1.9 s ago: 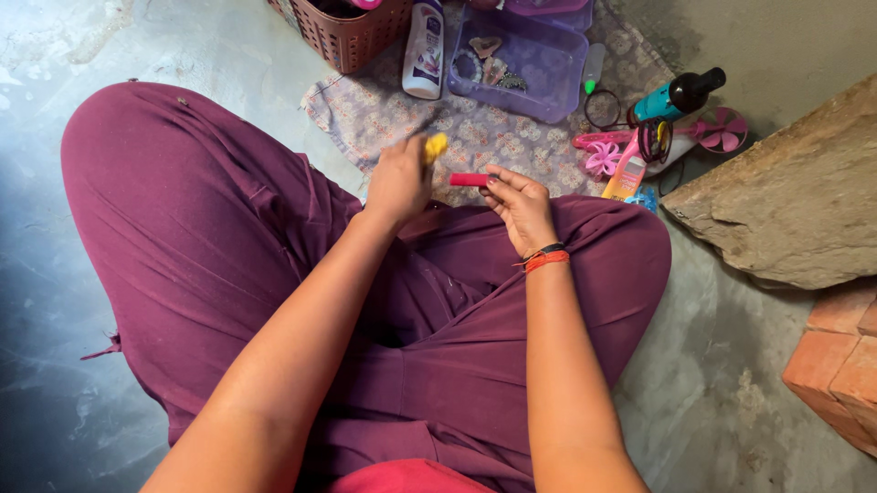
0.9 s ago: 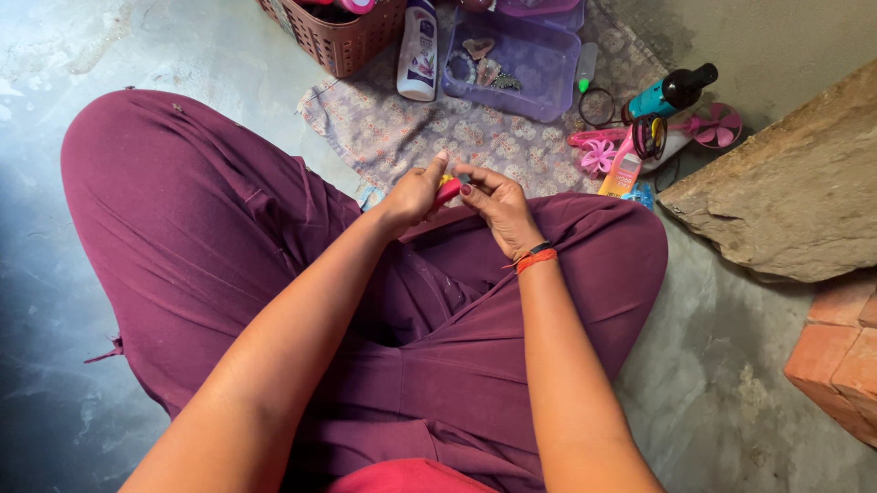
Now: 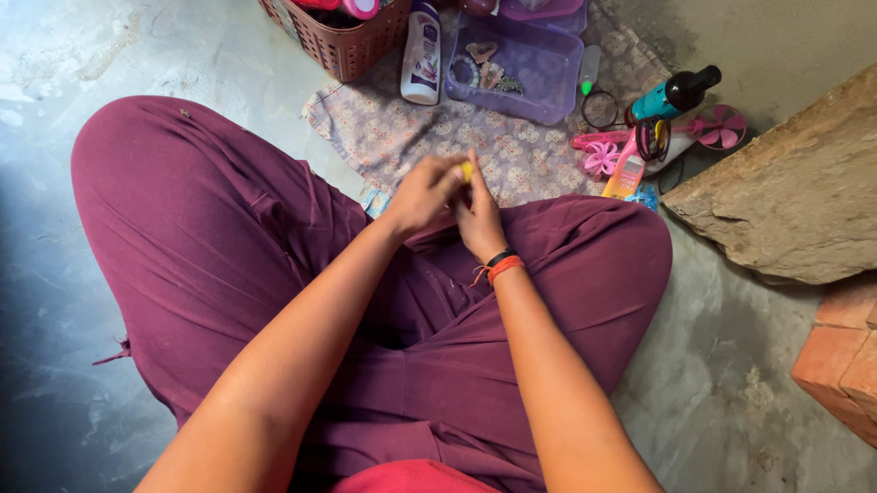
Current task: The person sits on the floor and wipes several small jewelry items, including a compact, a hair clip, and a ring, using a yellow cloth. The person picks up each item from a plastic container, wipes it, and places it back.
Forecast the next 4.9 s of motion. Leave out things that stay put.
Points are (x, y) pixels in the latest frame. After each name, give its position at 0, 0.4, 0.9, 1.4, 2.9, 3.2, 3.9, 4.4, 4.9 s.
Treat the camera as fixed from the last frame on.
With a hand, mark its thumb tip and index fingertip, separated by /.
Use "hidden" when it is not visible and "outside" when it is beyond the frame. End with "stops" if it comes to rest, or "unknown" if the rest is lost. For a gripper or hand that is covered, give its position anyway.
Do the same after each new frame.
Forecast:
yellow cloth: (466, 170) (442, 172) (434, 159) (444, 178) (455, 172) (442, 168) (445, 167) (454, 182) (438, 158)
red lipstick tube with black end: (457, 186) (461, 188) (466, 190) (469, 196) (475, 195) (464, 195) (469, 193) (464, 193) (454, 183)
left hand: (457, 169)/(461, 157) (464, 171)/(457, 175) (426, 137)/(444, 149) (467, 170)/(468, 178) (467, 179)/(473, 165) (456, 162)/(452, 169) (460, 167)/(464, 171) (456, 158)/(461, 149) (447, 162)/(445, 152)
right hand: (452, 196)/(473, 149) (457, 185)/(446, 175) (475, 174)/(458, 152) (478, 178)/(461, 165) (475, 176)/(466, 178) (467, 184)/(450, 158) (473, 181)/(457, 158) (471, 181)/(459, 169) (467, 185)/(458, 175)

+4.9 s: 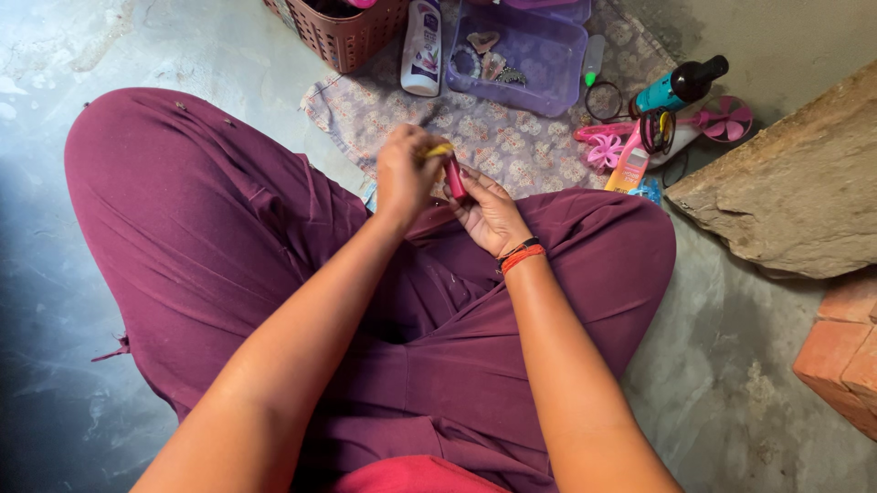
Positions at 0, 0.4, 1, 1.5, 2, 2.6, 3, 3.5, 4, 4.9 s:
yellow cloth: (437, 151) (467, 178) (460, 170) (455, 175) (465, 181) (483, 208) (457, 170) (444, 151) (446, 173) (436, 175)
red lipstick tube with black end: (454, 177) (473, 160) (475, 177) (476, 186) (478, 192) (471, 171) (466, 156) (468, 163) (470, 170) (455, 170)
left hand: (447, 155)/(445, 145) (464, 193)/(473, 180) (462, 175)/(458, 162) (460, 174)/(455, 163) (463, 183)/(463, 168) (479, 217)/(493, 195) (465, 168)/(460, 150) (449, 155)/(445, 134) (452, 153)/(451, 165) (444, 153)/(451, 158)
right hand: (467, 178)/(458, 168) (481, 166)/(473, 161) (478, 167)/(467, 157) (502, 160)/(459, 165) (489, 162)/(459, 154) (521, 149)/(450, 154) (491, 154)/(458, 157) (464, 177)/(462, 159) (485, 162)/(478, 153) (447, 172)/(448, 144)

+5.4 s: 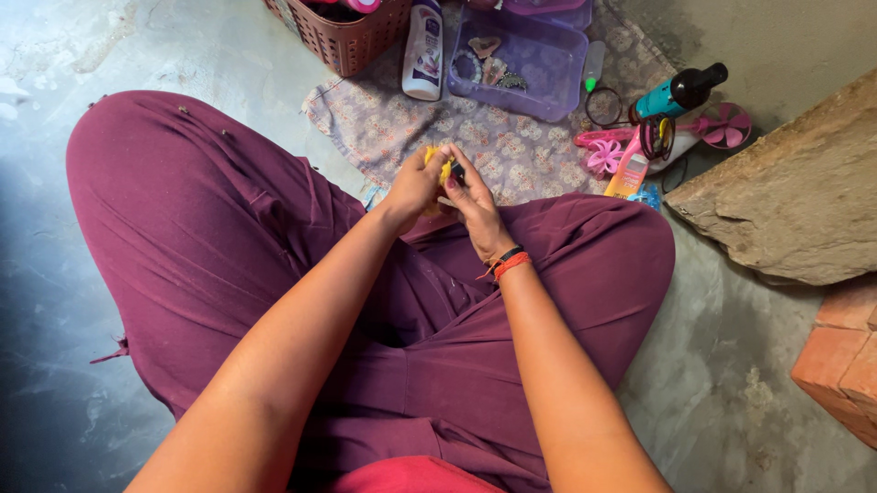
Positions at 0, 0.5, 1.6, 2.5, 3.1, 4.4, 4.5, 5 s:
yellow cloth: (438, 163) (445, 164) (435, 170) (467, 163) (470, 176) (448, 178) (428, 162) (451, 179)
red lipstick tube with black end: (455, 173) (459, 172) (460, 194) (478, 185) (486, 171) (484, 172) (481, 175) (481, 167)
left hand: (448, 147)/(450, 163) (461, 151)/(463, 165) (436, 147)/(431, 178) (464, 177)/(459, 155) (478, 184)/(483, 144) (462, 176)/(444, 176) (449, 159)/(433, 154) (465, 184)/(455, 178)
right hand: (452, 182)/(453, 151) (454, 178)/(456, 151) (445, 188)/(438, 163) (501, 162)/(472, 159) (487, 172)/(477, 171) (493, 166)/(482, 166) (497, 171)/(485, 170) (488, 169)/(477, 163)

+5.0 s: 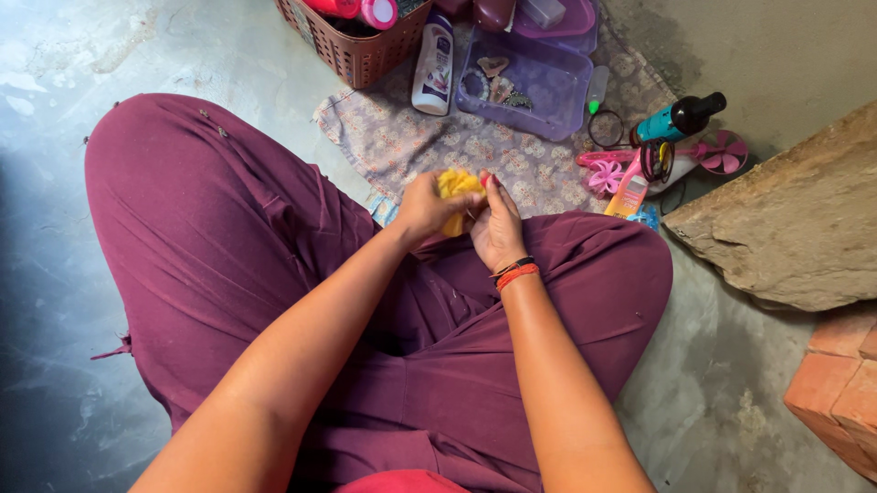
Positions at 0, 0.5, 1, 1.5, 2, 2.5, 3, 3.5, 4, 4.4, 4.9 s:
yellow cloth: (458, 190) (451, 174) (446, 203) (461, 195) (450, 181) (448, 202) (449, 218) (453, 198) (465, 194) (431, 160) (487, 194)
left hand: (471, 196)/(461, 189) (460, 181)/(463, 165) (462, 181)/(463, 189) (462, 201)/(466, 188) (460, 167)/(460, 164) (464, 188)/(459, 187) (460, 190)/(468, 196) (468, 182)/(467, 187) (467, 201)/(468, 185) (433, 151)/(437, 144) (478, 214)/(489, 178)

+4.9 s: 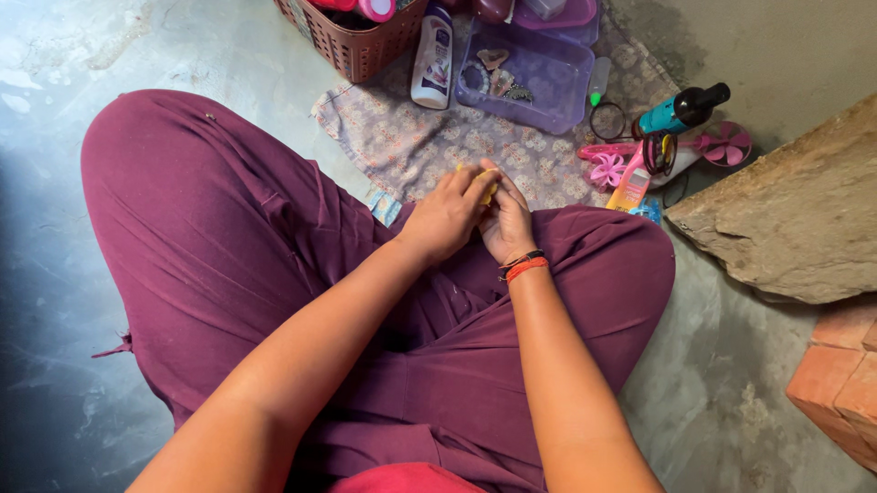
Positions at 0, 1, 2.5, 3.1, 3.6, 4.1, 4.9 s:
yellow cloth: (488, 189) (429, 184) (451, 215) (434, 175) (432, 188) (441, 176) (459, 172)
red lipstick tube with black end: (483, 178) (481, 170) (473, 183) (444, 196) (456, 188) (615, 119) (628, 112)
left hand: (479, 210)/(490, 172) (422, 142)/(435, 161) (476, 191)/(470, 207) (418, 140)/(424, 177) (436, 147)/(443, 176) (437, 133)/(443, 153) (459, 130)/(467, 151)
right hand: (495, 179)/(487, 161) (504, 170)/(499, 157) (488, 179)/(478, 174) (457, 197)/(447, 190) (473, 185)/(465, 180) (616, 133)/(627, 121) (633, 122)/(625, 104)

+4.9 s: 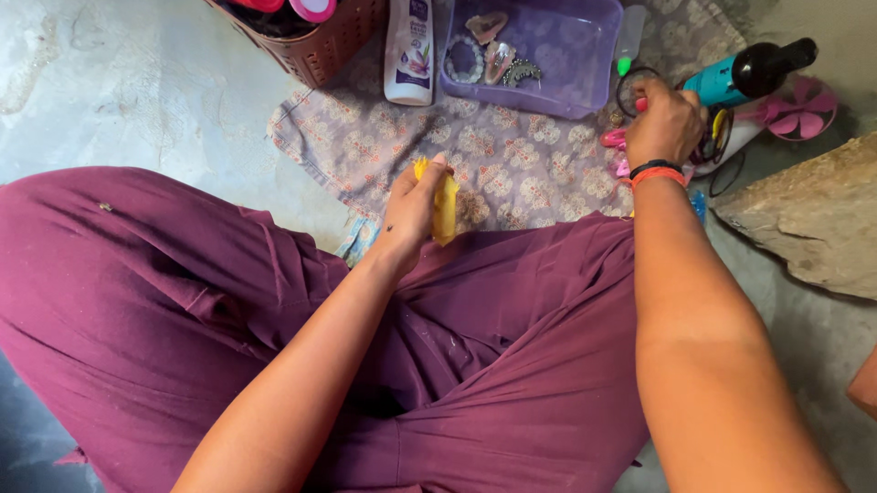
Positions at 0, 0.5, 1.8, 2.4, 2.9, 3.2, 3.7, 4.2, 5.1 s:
yellow cloth: (443, 204) (418, 183) (422, 181) (429, 176) (421, 198) (383, 174) (449, 226) (436, 210) (404, 174)
red lipstick tube with black end: (640, 104) hidden hidden (612, 132) stops
silver hoop earring: (522, 73) (522, 73) (530, 66) (462, 202) (439, 217) (447, 195) hidden hidden (458, 194)
left hand: (438, 158)/(450, 177) (390, 158)/(402, 152) (396, 154)/(417, 157) (409, 154)/(415, 138) (428, 185)/(418, 181) (364, 158)/(368, 155) (446, 231)/(446, 210) (438, 212)/(433, 196) (402, 189)/(400, 158)
right hand: (646, 114)/(636, 93) (601, 93)/(603, 69) (536, 69)/(542, 68) (463, 215)/(454, 199) (456, 218)/(442, 209) (460, 209)/(454, 202) (468, 204)/(460, 196) (457, 211)/(449, 197) (475, 200)/(470, 187)

